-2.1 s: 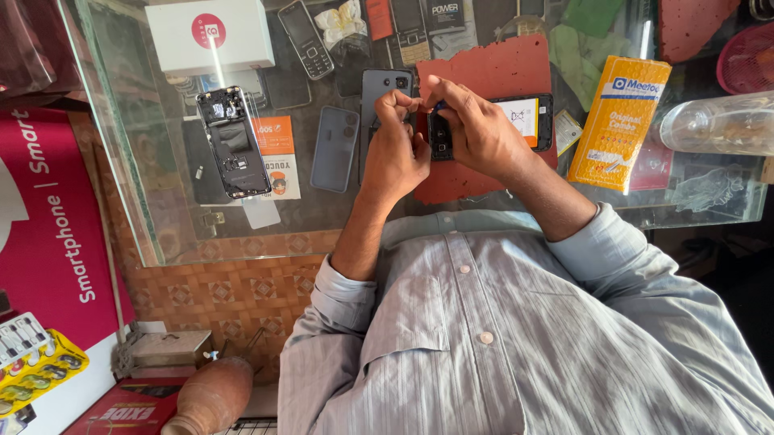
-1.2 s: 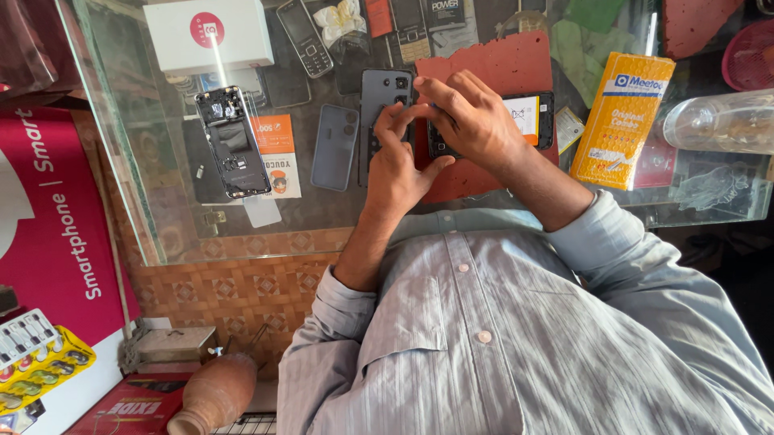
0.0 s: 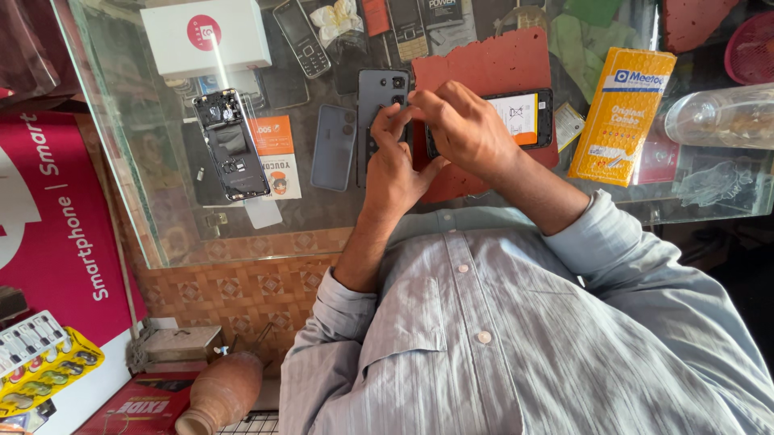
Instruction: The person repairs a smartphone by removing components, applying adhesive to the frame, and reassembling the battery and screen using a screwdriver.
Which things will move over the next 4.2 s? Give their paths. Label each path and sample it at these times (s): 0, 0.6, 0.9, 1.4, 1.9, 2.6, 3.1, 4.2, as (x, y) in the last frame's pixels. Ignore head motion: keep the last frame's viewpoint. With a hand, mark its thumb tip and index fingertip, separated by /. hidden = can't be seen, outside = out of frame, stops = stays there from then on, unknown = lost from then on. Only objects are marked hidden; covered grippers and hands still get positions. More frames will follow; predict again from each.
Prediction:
blue precision screwdriver: hidden (434, 109) (435, 106) (503, 136) (499, 171) (491, 179) (494, 171) (578, 90)
left hand: (446, 159)/(395, 110) (392, 145)/(359, 110) (384, 130)/(380, 121) (386, 122)/(381, 128) (420, 157)/(404, 148) (456, 178)/(429, 156) (478, 168)/(454, 143) (515, 114)/(539, 72)
right hand: (435, 112)/(418, 94) (428, 113)/(431, 97) (426, 111)/(435, 94) (483, 142)/(520, 107) (486, 177)/(506, 142) (477, 186)/(516, 157) (489, 180)/(505, 162) (578, 97)/(611, 57)

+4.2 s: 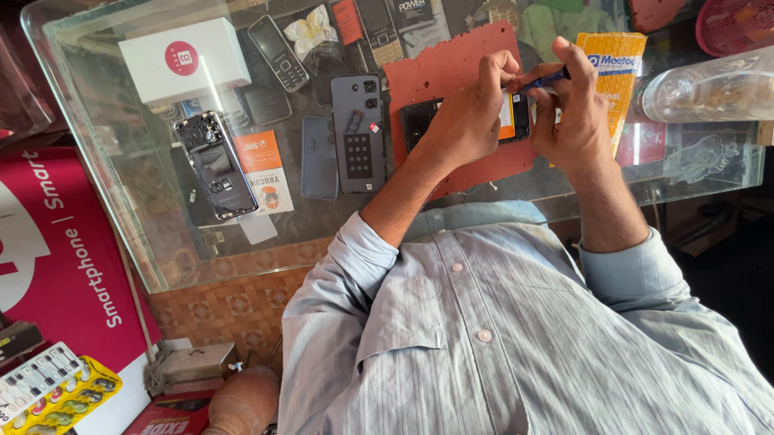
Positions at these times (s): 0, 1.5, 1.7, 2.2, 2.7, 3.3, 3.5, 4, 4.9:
blue precision screwdriver: (542, 81) (556, 74) (553, 74) (547, 74) (549, 78) (546, 76) (542, 75) (536, 79) (531, 91)
left hand: (488, 110)/(505, 65) (509, 154)/(504, 98) (509, 151)/(505, 101) stops
right hand: (545, 87)/(567, 44) (546, 84)/(589, 50) (542, 84)/(583, 52) (535, 85)/(575, 55) (531, 85)/(575, 60) (529, 84)/(571, 55) (527, 81)/(559, 58) (521, 79)/(555, 55) (513, 83)/(546, 67)

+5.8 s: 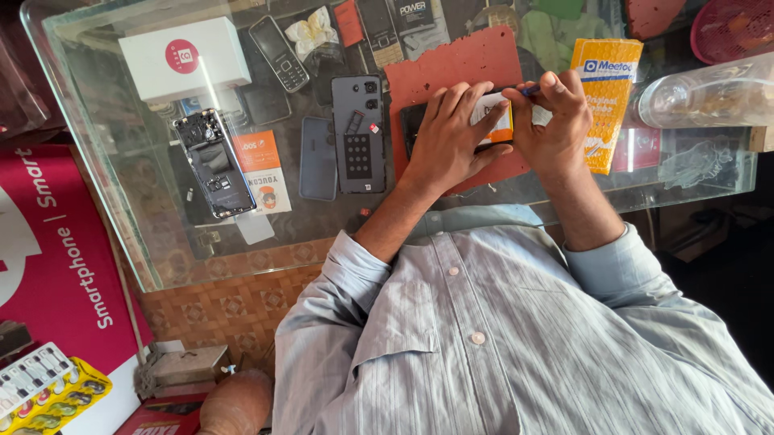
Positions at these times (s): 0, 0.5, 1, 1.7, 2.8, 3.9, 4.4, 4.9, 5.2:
blue precision screwdriver: (531, 91) (525, 91) (543, 88) (548, 90) (539, 144) (550, 136) (542, 142) (545, 137) (550, 143)
opened black smartphone with white and orange battery: (462, 123) (463, 123) (468, 123) (468, 119) (442, 127) stops
left hand: (509, 149)/(503, 101) (507, 148)/(504, 102) (510, 149)/(505, 99) (504, 153)/(499, 109) (380, 129)/(376, 124) (367, 130)/(364, 125) (363, 127)/(362, 128) (360, 133)/(345, 131) (429, 161)/(406, 151)
right hand: (518, 86)/(550, 74) (520, 89)/(541, 76) (527, 89)/(565, 75) (532, 98)/(575, 79) (527, 154)/(562, 131) (536, 147)/(572, 125) (530, 145)/(564, 131) (537, 139)/(562, 111) (529, 147)/(591, 118)

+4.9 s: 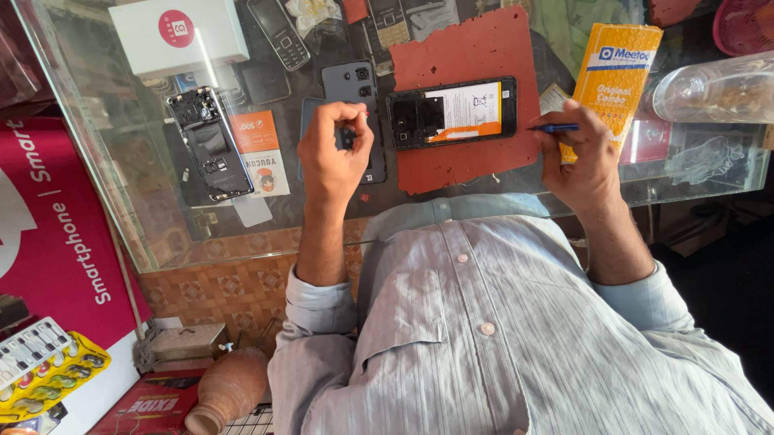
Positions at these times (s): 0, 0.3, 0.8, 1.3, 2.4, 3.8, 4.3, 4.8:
blue precision screwdriver: (555, 128) (562, 135) (559, 167) (534, 172) (541, 121) (476, 169) (427, 150) (413, 131)
left hand: (364, 117)/(349, 114) (434, 149)/(412, 138) (492, 161)/(465, 145) (491, 165)/(460, 153) (413, 136)/(388, 129) (444, 167)/(416, 159) (420, 146)/(392, 141) (388, 141)/(385, 122)
right hand: (546, 130)/(576, 102) (539, 138)/(608, 111) (536, 163)/(602, 150) (517, 169)/(567, 158) (521, 130)/(568, 93) (464, 173)/(488, 139) (435, 154)/(431, 133) (422, 132)/(403, 106)

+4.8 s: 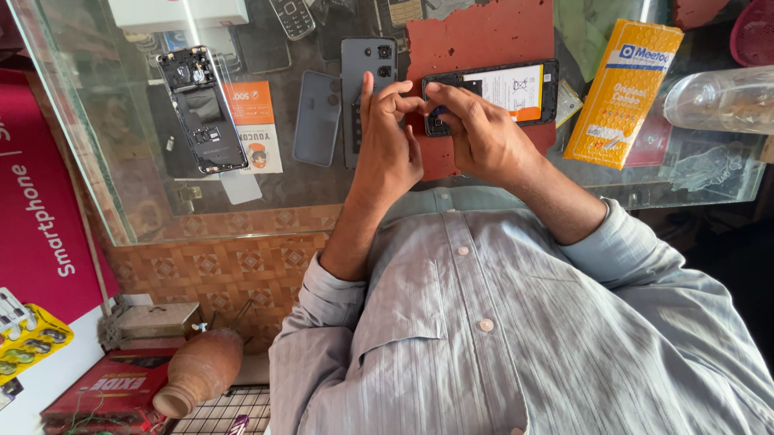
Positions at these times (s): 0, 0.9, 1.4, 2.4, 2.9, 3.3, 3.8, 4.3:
blue precision screwdriver: (440, 112) hidden hidden hidden hidden hidden (494, 134) (499, 141)
left hand: (406, 123)/(408, 101) (427, 134)/(412, 112) (436, 124)/(412, 97) (440, 129)/(429, 98) (399, 174)/(360, 130) (430, 148)/(403, 112) (520, 120)/(518, 59) (507, 120)/(495, 78)
right hand: (447, 115)/(435, 85) (432, 136)/(424, 103) (435, 160)/(422, 144) (430, 158)/(431, 136) (387, 210)/(365, 194) (415, 180)/(398, 166) (491, 139)/(494, 111) (496, 153)/(492, 137)

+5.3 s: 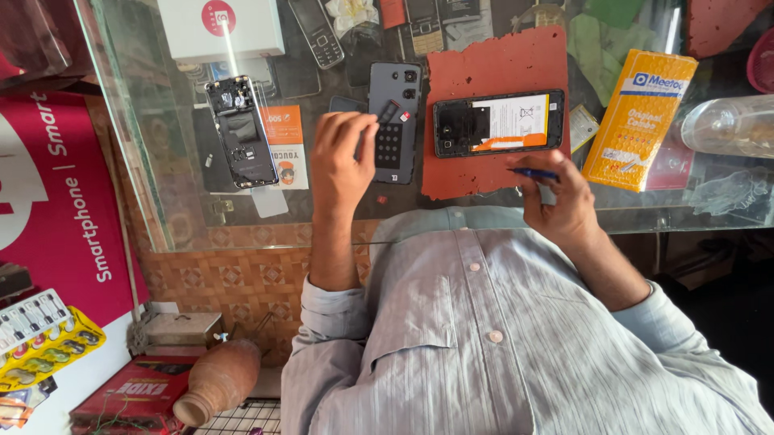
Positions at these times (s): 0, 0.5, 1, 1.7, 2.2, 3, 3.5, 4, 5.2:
blue precision screwdriver: (535, 174) (523, 173) (522, 173) (523, 171) (552, 179) (525, 187) (586, 127) (584, 109) (572, 103)
left hand: (373, 126)/(369, 119) (417, 131)/(413, 124) (415, 124)/(406, 129) (399, 138)/(389, 134) (487, 179)/(462, 155) (497, 181)/(477, 156) (549, 126)/(539, 90) (530, 122)/(545, 80) (424, 123)/(424, 122)
right hand: (525, 174)/(560, 148) (514, 178)/(538, 148) (514, 178)/(531, 146) (515, 175)/(535, 150) (527, 178)/(588, 162) (515, 190)/(546, 171) (582, 132)/(618, 106) (588, 114)/(613, 83) (565, 110)/(587, 85)

